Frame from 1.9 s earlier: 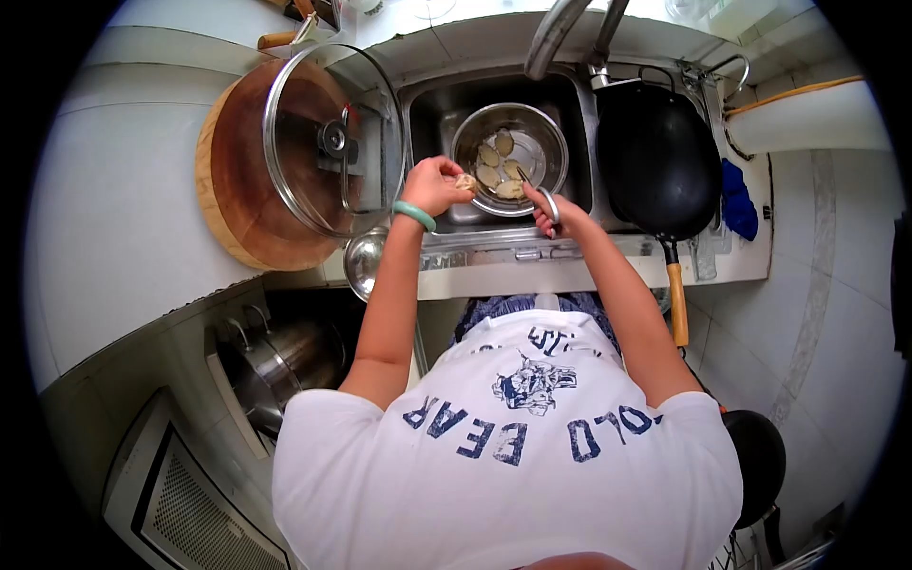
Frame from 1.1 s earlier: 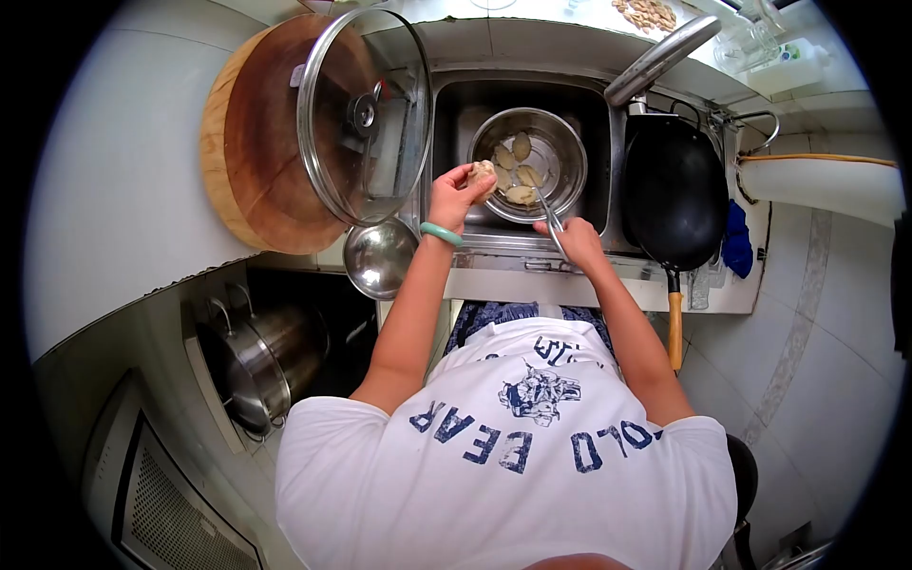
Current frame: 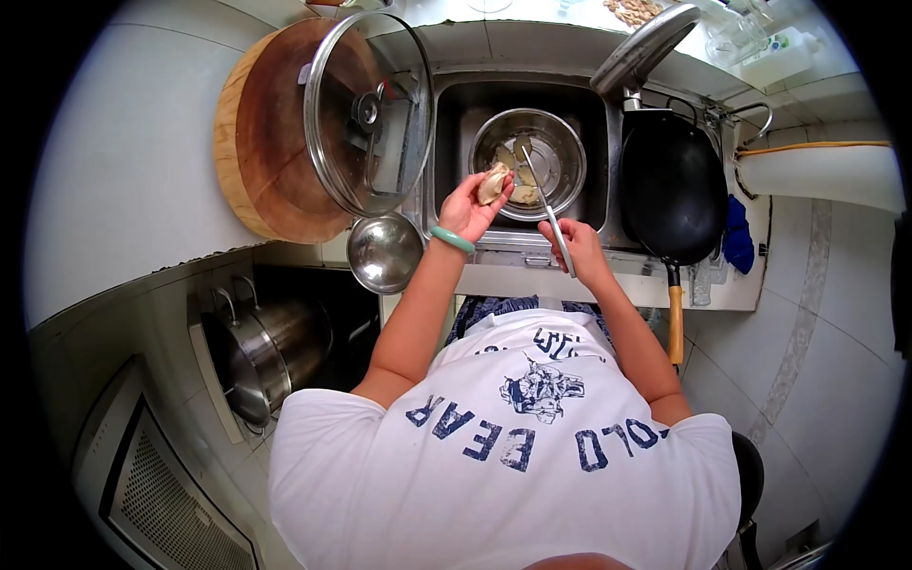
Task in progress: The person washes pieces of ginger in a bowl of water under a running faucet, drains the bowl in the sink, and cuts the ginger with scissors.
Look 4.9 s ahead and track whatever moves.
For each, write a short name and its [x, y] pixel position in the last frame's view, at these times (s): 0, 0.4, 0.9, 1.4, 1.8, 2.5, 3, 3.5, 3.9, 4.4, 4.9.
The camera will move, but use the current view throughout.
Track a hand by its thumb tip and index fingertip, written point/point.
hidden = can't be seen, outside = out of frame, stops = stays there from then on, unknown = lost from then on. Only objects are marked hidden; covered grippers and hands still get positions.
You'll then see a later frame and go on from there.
pale ginger piece: [493, 184] [510, 184] [512, 174] [512, 177] [514, 177] [516, 177] [521, 177] [522, 175] [530, 176] [526, 169] [524, 171]
left hand: [480, 173]/[498, 167] [501, 179]/[507, 167] [511, 173]/[508, 155] [515, 177]/[508, 160] [517, 177]/[508, 158] [525, 178]/[513, 155] [516, 174]/[520, 160] [511, 170]/[523, 167] [519, 171]/[530, 164] [530, 174]/[534, 162] [530, 176]/[536, 165]
right hand: [541, 225]/[550, 246] [540, 237]/[563, 236] [534, 248]/[568, 237] [549, 244]/[565, 242] [546, 248]/[572, 246] [553, 252]/[573, 251] [550, 250]/[580, 250] [540, 259]/[577, 252] [544, 251]/[579, 253] [546, 265]/[586, 255] [549, 262]/[583, 255]

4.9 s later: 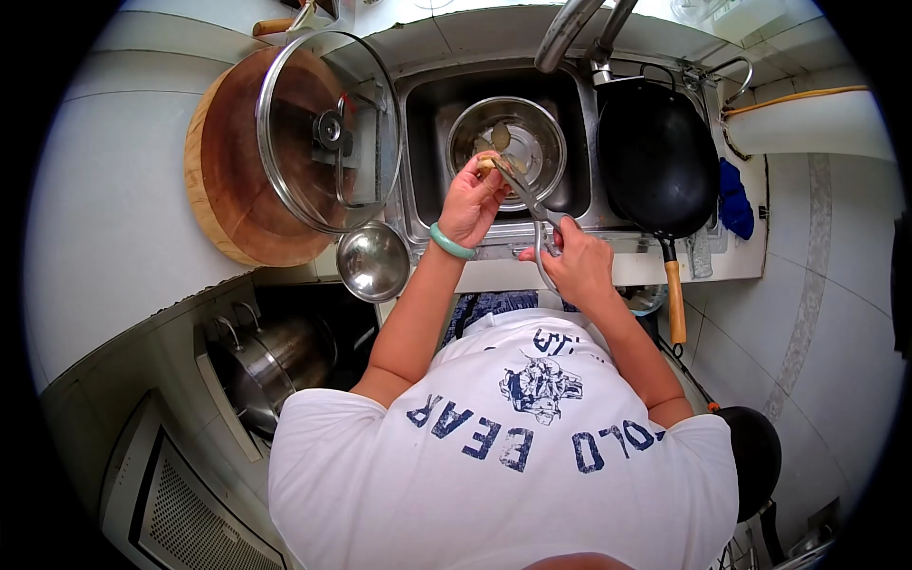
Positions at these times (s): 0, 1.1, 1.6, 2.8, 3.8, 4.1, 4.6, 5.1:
left hand: [493, 170]/[499, 156] [489, 168]/[492, 155] [487, 164]/[488, 150] [495, 167]/[496, 155] [498, 167]/[499, 155] [498, 170]/[500, 157] [485, 169]/[491, 155] [480, 173]/[483, 166]
right hand: [526, 254]/[562, 243] [539, 245]/[565, 249] [539, 244]/[566, 250] [530, 246]/[562, 251] [521, 250]/[561, 251] [524, 244]/[559, 249] [522, 208]/[551, 228] [514, 242]/[555, 228]

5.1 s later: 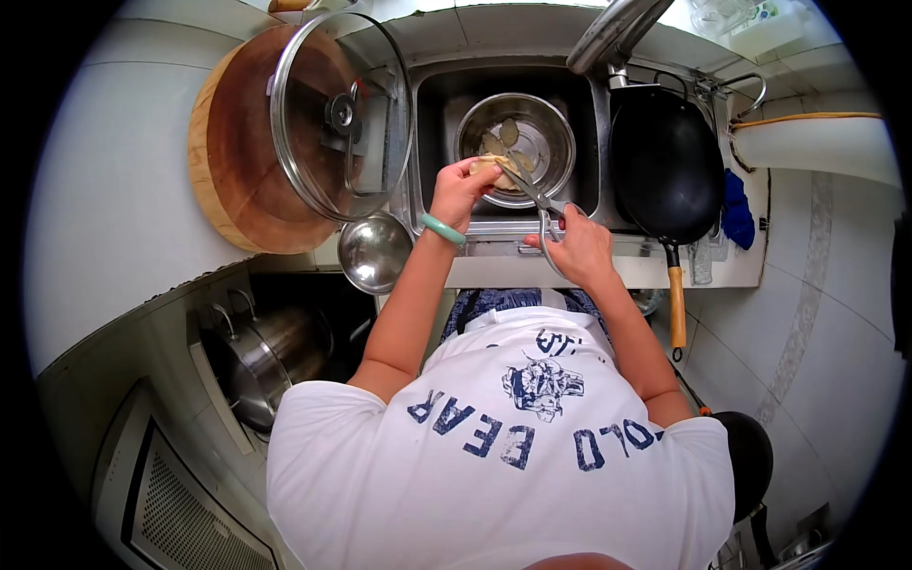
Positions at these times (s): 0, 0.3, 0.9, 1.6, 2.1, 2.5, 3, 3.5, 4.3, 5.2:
metal kitchen scissors: [543, 204] [551, 201] [561, 202] [560, 197] [556, 198] [571, 211] [560, 229] [569, 216] [565, 188] [557, 203]
pale ginger piece: [496, 167] [499, 173] [482, 192] [385, 243] stops
pale ginger piece: hidden hidden [486, 165] [486, 165] hidden hidden hidden hidden [519, 150] [513, 158]
left hand: [496, 168]/[499, 161] [501, 171]/[503, 165] [476, 181]/[478, 177] [376, 242]/[372, 237] [502, 170]/[505, 168] [499, 163]/[492, 163] [497, 161]/[496, 158] [499, 163]/[484, 155] [520, 142]/[523, 135] [520, 158]/[525, 147]
right hand: [526, 240]/[566, 228] [532, 232]/[571, 226] [544, 233]/[579, 235] [546, 215]/[580, 223] [542, 222]/[575, 229] [554, 234]/[582, 245] [542, 255]/[570, 266] [553, 241]/[583, 251] [549, 220]/[578, 217] [540, 242]/[573, 232]

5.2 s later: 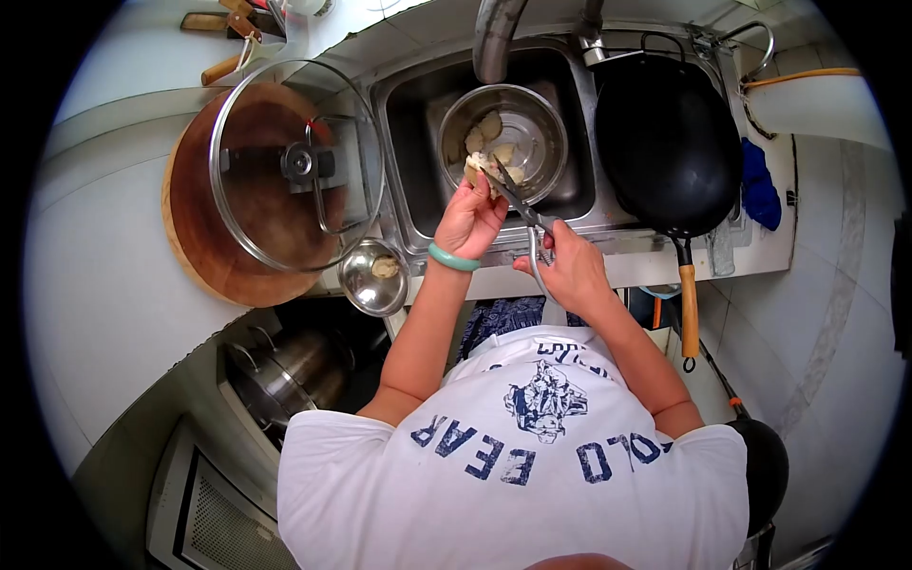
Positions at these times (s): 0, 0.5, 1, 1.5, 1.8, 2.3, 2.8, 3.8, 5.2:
right hand: [512, 267]/[555, 246] [512, 265]/[555, 243] [506, 271]/[548, 249] [514, 264]/[544, 259] [523, 256]/[540, 264] [512, 265]/[546, 259] [517, 259]/[542, 264] [516, 265]/[545, 266] [524, 268]/[548, 271]

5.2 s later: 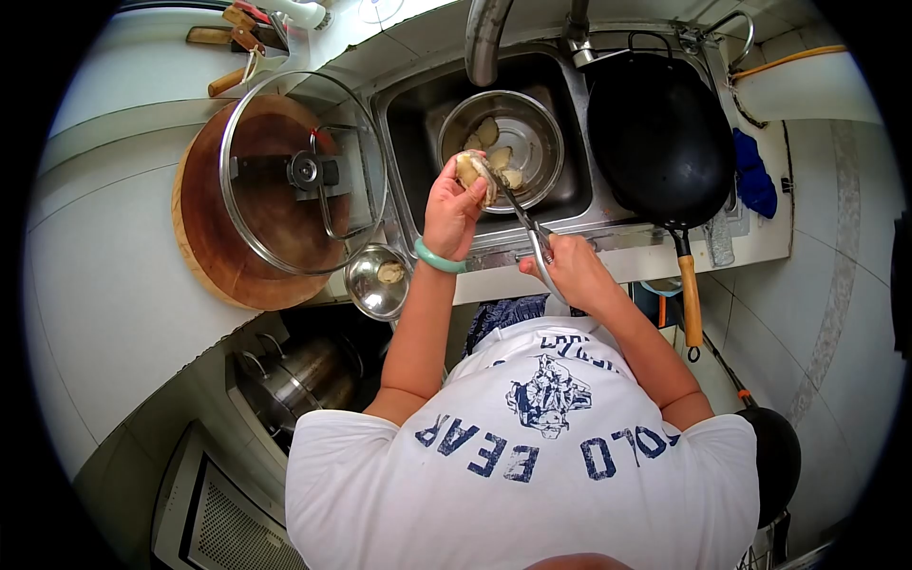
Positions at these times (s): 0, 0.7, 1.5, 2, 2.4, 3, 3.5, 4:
pale ginger piece: [475, 172] [479, 176] [487, 182] [487, 187] [486, 188] [477, 177] [480, 187] [475, 186]
left hand: [484, 178]/[481, 155] [489, 183]/[493, 158] [498, 191]/[505, 164] [505, 199]/[509, 164] [502, 203]/[510, 164] [481, 174]/[491, 150] [480, 178]/[483, 163] [471, 178]/[475, 163]

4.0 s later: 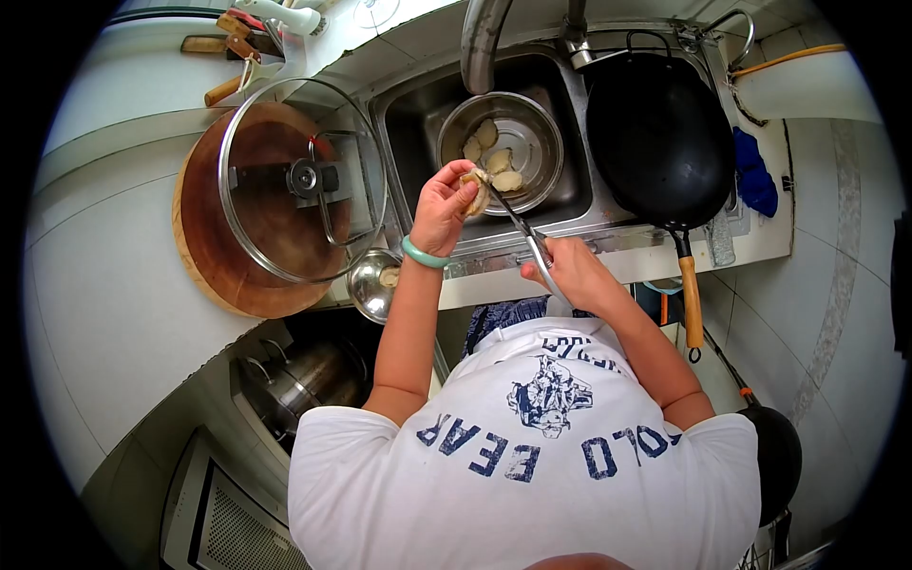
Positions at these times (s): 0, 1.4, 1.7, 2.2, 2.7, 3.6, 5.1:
metal kitchen scissors: [527, 232] [528, 234] [541, 220] [541, 210] [525, 229] [522, 231] [524, 238]
left hand: [470, 184]/[474, 169] [475, 188]/[475, 164] [476, 194]/[465, 163] [461, 186]/[457, 170] [472, 195]/[451, 155] stops
right hand: [518, 274]/[548, 274] [524, 262]/[536, 270] [529, 259]/[559, 258] [526, 256]/[570, 245] [513, 268]/[541, 256] [514, 274]/[555, 260] [520, 284]/[562, 274]

